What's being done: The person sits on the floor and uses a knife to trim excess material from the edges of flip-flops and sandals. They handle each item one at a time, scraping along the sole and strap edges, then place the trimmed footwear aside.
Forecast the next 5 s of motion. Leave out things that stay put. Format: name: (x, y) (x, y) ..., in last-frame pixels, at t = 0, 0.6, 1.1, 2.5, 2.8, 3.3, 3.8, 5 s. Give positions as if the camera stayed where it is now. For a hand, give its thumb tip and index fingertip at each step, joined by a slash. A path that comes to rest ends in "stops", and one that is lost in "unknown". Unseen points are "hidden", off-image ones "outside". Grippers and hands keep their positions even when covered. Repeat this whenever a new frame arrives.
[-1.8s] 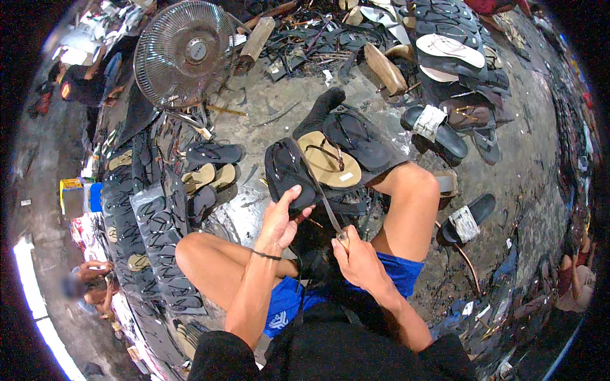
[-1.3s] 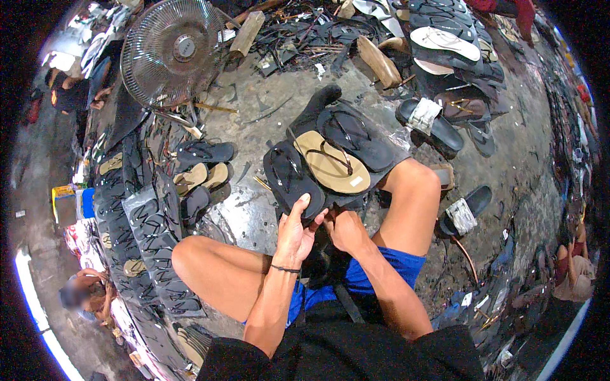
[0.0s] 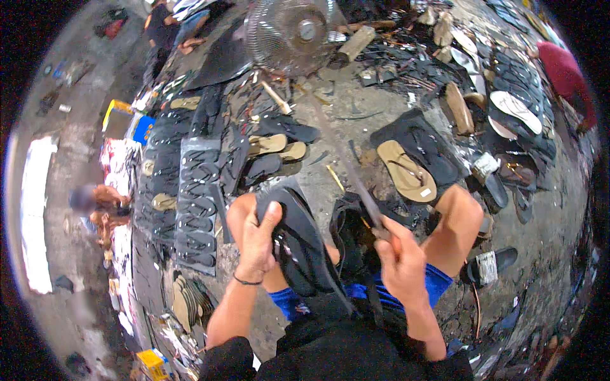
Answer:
long knife: (355, 179) (311, 249) (333, 271) (339, 178) (368, 204) (371, 276) (323, 233) (331, 166)
black flip-flop: (300, 246) (296, 281) (275, 280) (311, 206) (321, 215) (313, 226) (305, 239) (324, 274)
left hand: (277, 205)/(280, 197) (282, 245)/(283, 227) (284, 261)/(289, 233) (293, 219)/(318, 205) (316, 217)/(328, 209) (312, 232)/(324, 226) (309, 256)/(324, 248) (315, 284)/(313, 265)
right hand: (367, 247)/(376, 226) (351, 289)/(354, 272) (382, 306)/(385, 290) (378, 259)/(396, 226) (388, 264)/(394, 250) (396, 317)/(402, 304) (358, 280)/(363, 267) (323, 222)/(327, 218)

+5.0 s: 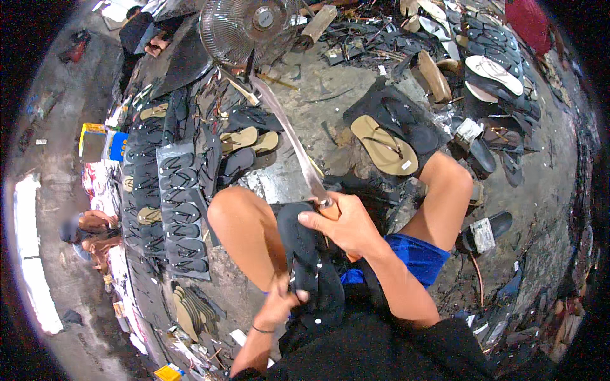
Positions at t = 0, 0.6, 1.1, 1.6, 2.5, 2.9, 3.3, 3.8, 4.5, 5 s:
long knife: (300, 152) (314, 265) (310, 191) (311, 252) (392, 191) (360, 248) (348, 256) (299, 249) (321, 284) (280, 236)
black flip-flop: (311, 267) (282, 291) (296, 284) (297, 288) (286, 198) (282, 206) (286, 224) (282, 233) (273, 236) (277, 238)
left hand: (303, 279)/(299, 258) (256, 244)/(266, 240) (299, 267)/(305, 247) (304, 271)/(308, 253) (316, 216)/(332, 196) (291, 201)/(307, 195) (295, 237)/(303, 222) (297, 256)/(306, 244) (271, 258)/(297, 256) (270, 255)/(296, 261)
right hand: (300, 214)/(305, 207) (362, 290)/(366, 269) (377, 259)/(379, 234) (370, 276)/(370, 253) (401, 243)/(407, 226) (390, 291)/(396, 276) (390, 296)/(397, 281) (348, 288)/(354, 272) (367, 313)/(365, 298) (324, 267)/(325, 249)

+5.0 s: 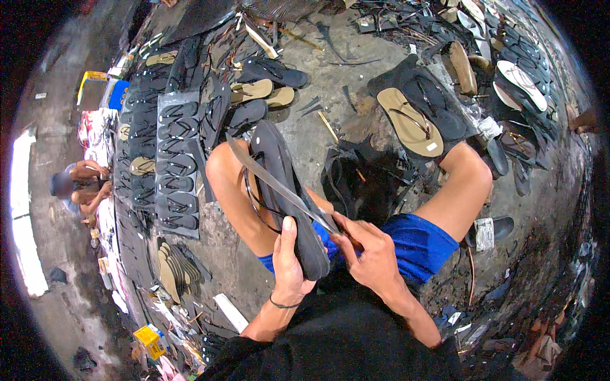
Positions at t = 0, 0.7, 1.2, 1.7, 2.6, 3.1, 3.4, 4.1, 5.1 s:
long knife: (291, 195) (358, 84) (452, 161) (405, 154) hidden hidden (493, 165) (469, 171) (323, 218)
black flip-flop: (286, 198) (293, 167) (253, 88) stops
tan flip-flop: (410, 122) (410, 122) (402, 116) (379, 102) (377, 116) (287, 138) (248, 90) (317, 191) (282, 230)
black flip-flop on rubber sheet: (436, 105) (436, 105) (436, 105) (418, 111) (404, 116) (373, 118) stops
left hand: (278, 216)/(305, 226) (292, 183)/(300, 176) (407, 128)/(409, 126) (378, 117)/(378, 113) (373, 136)/(375, 133) (289, 191)/(267, 156) (173, 151)/(147, 131) (293, 141)/(300, 146) (237, 166)/(245, 156)
right hand: (336, 237)/(339, 217) (356, 158)/(329, 163) (434, 204)/(438, 193) (397, 203)/(405, 197) (377, 167)/(382, 169) (322, 104)/(322, 106) (481, 185)/(473, 187) (452, 206)/(464, 195) (367, 277)/(372, 259)

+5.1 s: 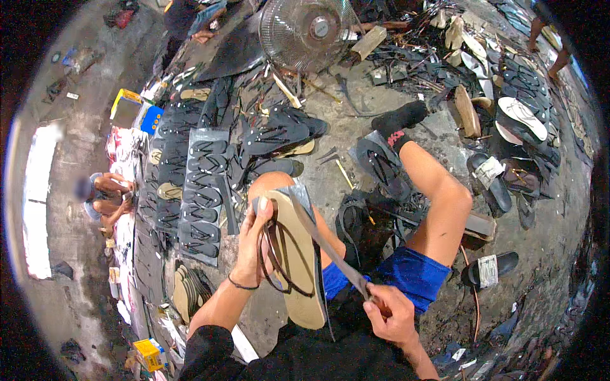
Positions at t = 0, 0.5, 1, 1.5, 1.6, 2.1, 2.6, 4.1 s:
long knife: (332, 252) (324, 239) (312, 207) (413, 206) (426, 206) (379, 257) (312, 247) (336, 159)
tan flip-flop: (295, 259) (309, 271) (317, 271) (307, 142) (318, 180) (324, 222) (299, 235) (323, 268)
left hand: (264, 204)/(270, 197) (295, 228)/(291, 210) (310, 231)/(309, 215) (321, 178)/(324, 170) (338, 191)/(344, 184) (343, 245)/(348, 237) (299, 267)/(304, 258) (325, 226)/(322, 220)
right hand: (367, 305)/(372, 289) (378, 284)/(380, 267) (368, 241)/(374, 232) (462, 225)/(466, 210) (430, 261)/(441, 246) (403, 300)/(412, 286) (348, 289)/(349, 274) (357, 216)/(360, 200)

